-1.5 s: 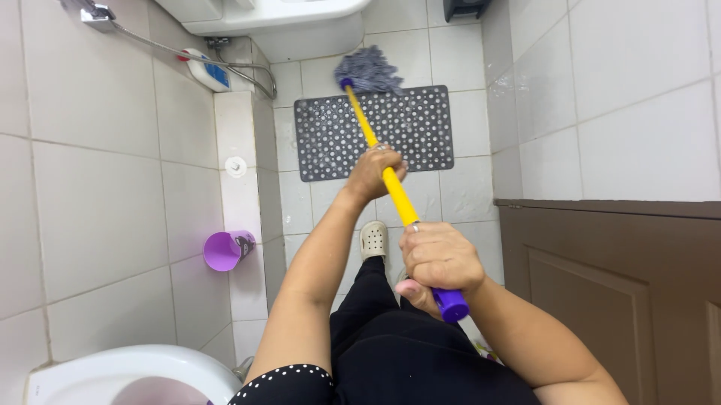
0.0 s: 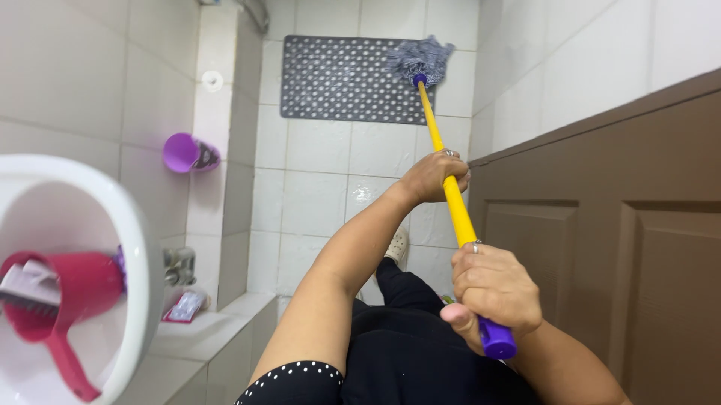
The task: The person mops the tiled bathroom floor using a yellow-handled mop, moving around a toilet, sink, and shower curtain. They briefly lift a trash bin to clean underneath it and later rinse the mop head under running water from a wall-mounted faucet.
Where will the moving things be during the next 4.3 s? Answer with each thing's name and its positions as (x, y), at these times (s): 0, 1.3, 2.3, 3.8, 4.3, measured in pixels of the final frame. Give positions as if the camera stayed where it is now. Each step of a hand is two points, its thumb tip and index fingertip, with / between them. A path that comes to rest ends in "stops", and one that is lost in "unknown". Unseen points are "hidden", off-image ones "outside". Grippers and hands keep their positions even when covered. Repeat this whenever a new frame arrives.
yellow-handled string mop: (437, 142) (367, 361) outside outside (328, 286)
left hand: (465, 179)/(449, 180) (410, 331)/(401, 339) outside (430, 365)/(422, 367) (375, 243)/(367, 250)
right hand: (439, 310)/(464, 300) outside outside outside (471, 320)/(476, 334)

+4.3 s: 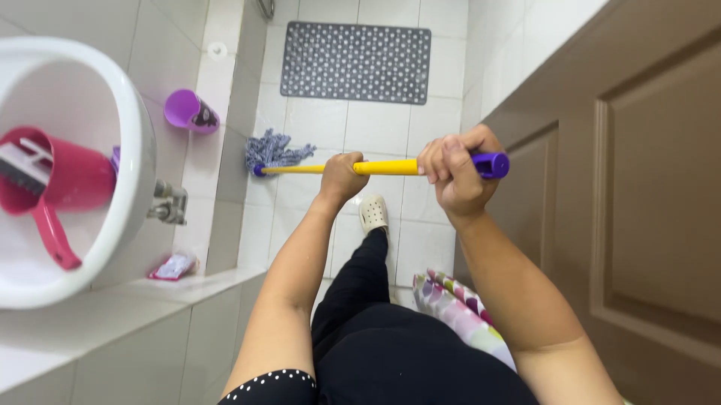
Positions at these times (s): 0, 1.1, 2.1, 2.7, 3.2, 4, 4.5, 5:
yellow-handled string mop: (318, 169) outside outside outside outside outside outside outside
left hand: (366, 162)/(358, 169) outside outside outside outside outside outside outside
right hand: (453, 137)/(459, 152) outside outside outside outside outside outside outside

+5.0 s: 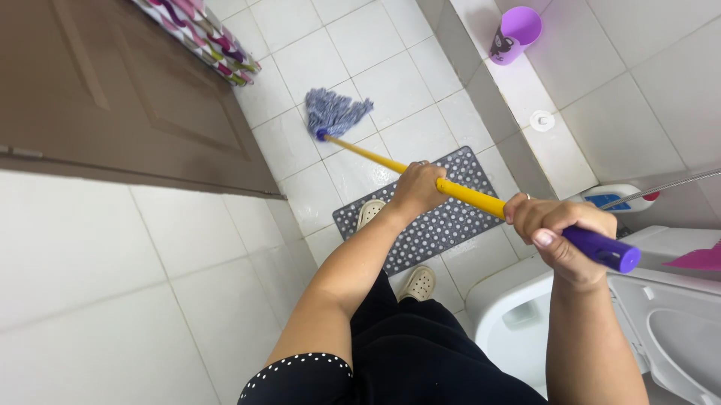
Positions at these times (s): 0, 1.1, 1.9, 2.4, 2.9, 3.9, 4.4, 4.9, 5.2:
yellow-handled string mop: (399, 168) (307, 58) (502, 158) (482, 93) outside outside outside outside outside
left hand: (445, 182)/(437, 190) (344, 92)/(330, 79) (541, 196)/(513, 189) (505, 152)/(486, 154) (434, 55)/(424, 50) (369, 34)/outside outside outside outside
right hand: (539, 235)/(554, 244) (320, 112)/(330, 108) (560, 286)/(580, 297) (536, 204)/(538, 207) (414, 70)/(425, 76) outside outside outside outside

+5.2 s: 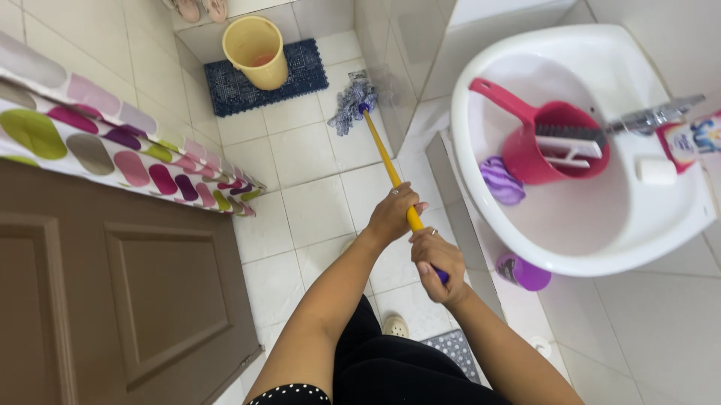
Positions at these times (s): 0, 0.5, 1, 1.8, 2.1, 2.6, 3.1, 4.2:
yellow-handled string mop: (394, 178) (345, 72) (343, 103) (360, 120) (388, 180) (364, 116) outside (313, 146)
left hand: (425, 206)/(412, 210) (376, 109)/(363, 91) (387, 149)/(372, 153) (393, 156)/(382, 156) (433, 213)/(412, 212) (400, 141)/(394, 153) (355, 32)/(351, 47) (359, 176)/(345, 182)
right hand: (420, 262)/(422, 268) (346, 112)/(349, 118) (334, 148)/(343, 152) (361, 172)/(369, 179) (406, 274)/(424, 275) (345, 248)/(389, 244) (274, 94)/(310, 86) (309, 230)/(328, 237)

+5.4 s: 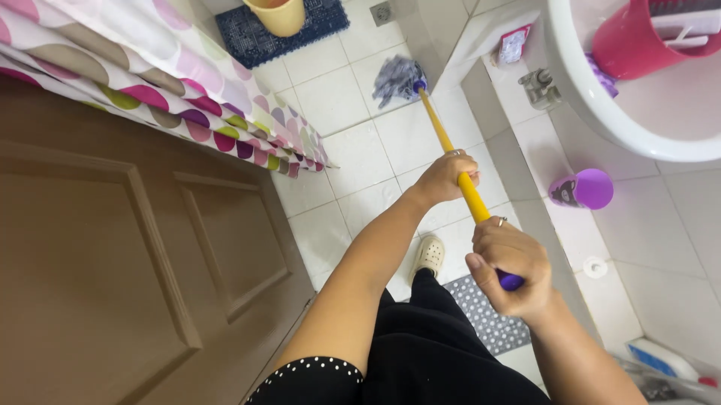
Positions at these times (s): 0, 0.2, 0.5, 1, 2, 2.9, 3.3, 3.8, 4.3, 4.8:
yellow-handled string mop: (447, 146) (416, 150) (341, 168) (342, 217) outside outside outside outside outside outside
left hand: (479, 171)/(464, 174) (459, 180)/(444, 184) (387, 197)/(384, 201) (389, 222)/(377, 233) outside outside outside outside outside outside
right hand: (470, 252)/(488, 275) (465, 266)/(470, 281) (388, 279)/(397, 293) (449, 316)/(463, 338) outside outside outside outside outside outside

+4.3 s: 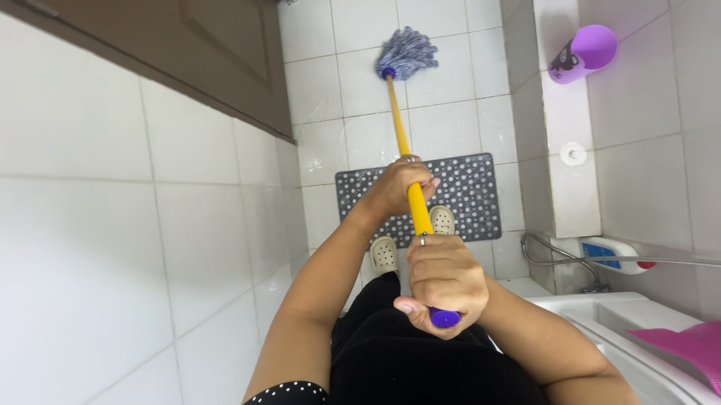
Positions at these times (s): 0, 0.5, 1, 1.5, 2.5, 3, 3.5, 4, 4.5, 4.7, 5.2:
yellow-handled string mop: (403, 149) (359, 198) (527, 209) (472, 218) (348, 29) (298, 105) (265, 272) (325, 94) outside outside outside
left hand: (437, 181)/(416, 189) (406, 208)/(388, 225) (551, 239)/(521, 242) (500, 248)/(474, 246) (396, 38)/(377, 57) (301, 179)/(326, 159) (277, 248)/(292, 269) (347, 105)/(339, 107) outside outside outside
right hand: (397, 294)/(428, 300) (415, 343)/(459, 351) (532, 376)/outside (484, 401)/outside (392, 76)/(410, 79) (285, 213)/(317, 184) outside/(264, 403) (293, 208)/(306, 195) outside outside outside

